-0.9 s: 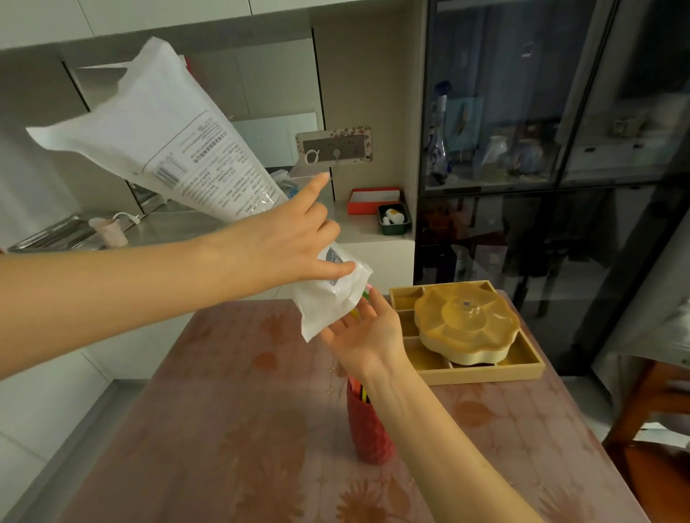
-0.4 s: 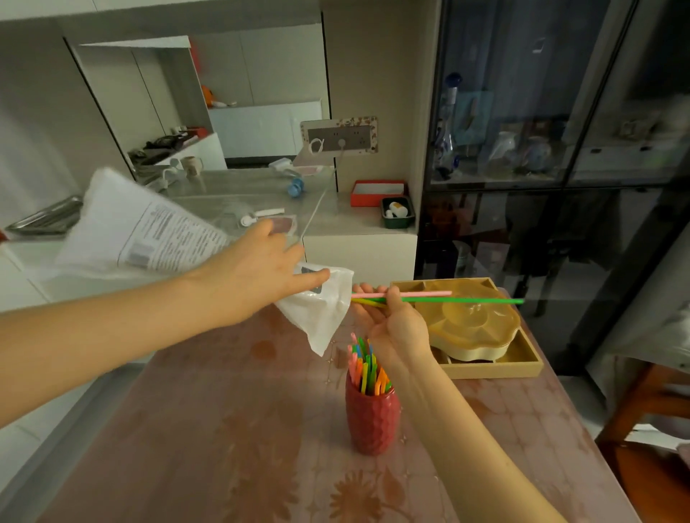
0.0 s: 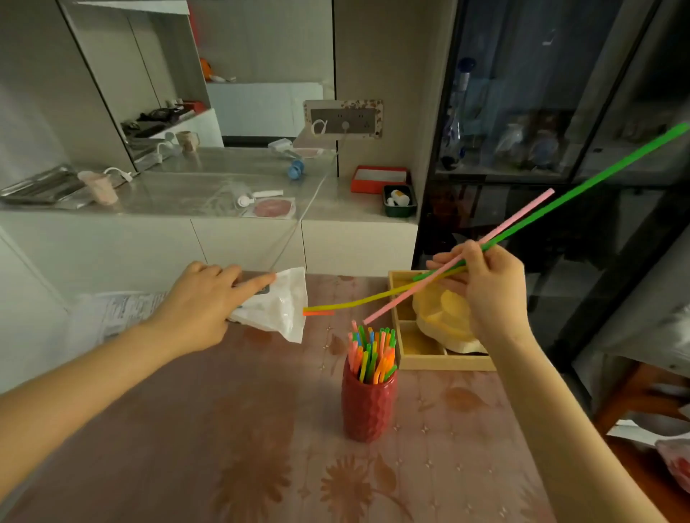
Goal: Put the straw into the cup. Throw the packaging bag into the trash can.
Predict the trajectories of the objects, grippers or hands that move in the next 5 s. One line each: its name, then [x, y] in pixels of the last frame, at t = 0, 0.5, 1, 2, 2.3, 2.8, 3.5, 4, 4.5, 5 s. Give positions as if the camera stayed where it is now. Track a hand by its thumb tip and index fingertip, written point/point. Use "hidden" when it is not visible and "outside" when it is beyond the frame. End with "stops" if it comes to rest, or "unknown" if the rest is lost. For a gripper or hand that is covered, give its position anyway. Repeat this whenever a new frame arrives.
white plastic packaging bag: [189, 311] [203, 338] [207, 341] [223, 332] [230, 311] [254, 330] [285, 369] [336, 493] outside outside
bunch of pink, green and yellow straws: [474, 250] [502, 218] [413, 236] hidden hidden hidden hidden hidden hidden hidden
red-orange straw: [317, 314] [317, 314] [317, 314] [317, 314] [324, 299] [439, 268] hidden hidden hidden hidden
left hand: [208, 323]/[265, 274] [221, 351]/[265, 295] [225, 353]/[266, 301] [243, 343]/[278, 290] [245, 319]/[283, 268] [251, 341]/[258, 295] [303, 387]/[303, 326] outside/[373, 436] outside outside
right hand: [469, 241]/[450, 248] [510, 186]/[492, 202] [400, 239]/[393, 245] [345, 296]/[344, 303] [343, 297]/[337, 280] [543, 220]/[518, 243] [351, 346]/[350, 311] [381, 489]/[389, 462] outside outside

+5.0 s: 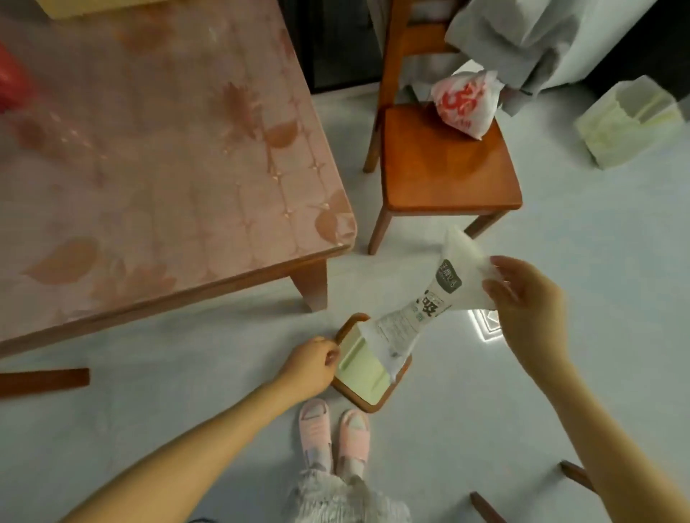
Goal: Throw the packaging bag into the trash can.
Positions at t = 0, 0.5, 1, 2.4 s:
white plastic packaging bag: [429, 302] [390, 308] [354, 347] [368, 347]
pale green trash can lid: [367, 367] [384, 373] [385, 377] [386, 388]
left hand: [334, 353]/[338, 351] [384, 382]/[355, 364] [381, 394]/[359, 373] [380, 391]/[363, 393]
right hand: [489, 283]/[486, 262] [423, 296]/[421, 289] [373, 319]/[365, 324] [376, 358]/[381, 333]

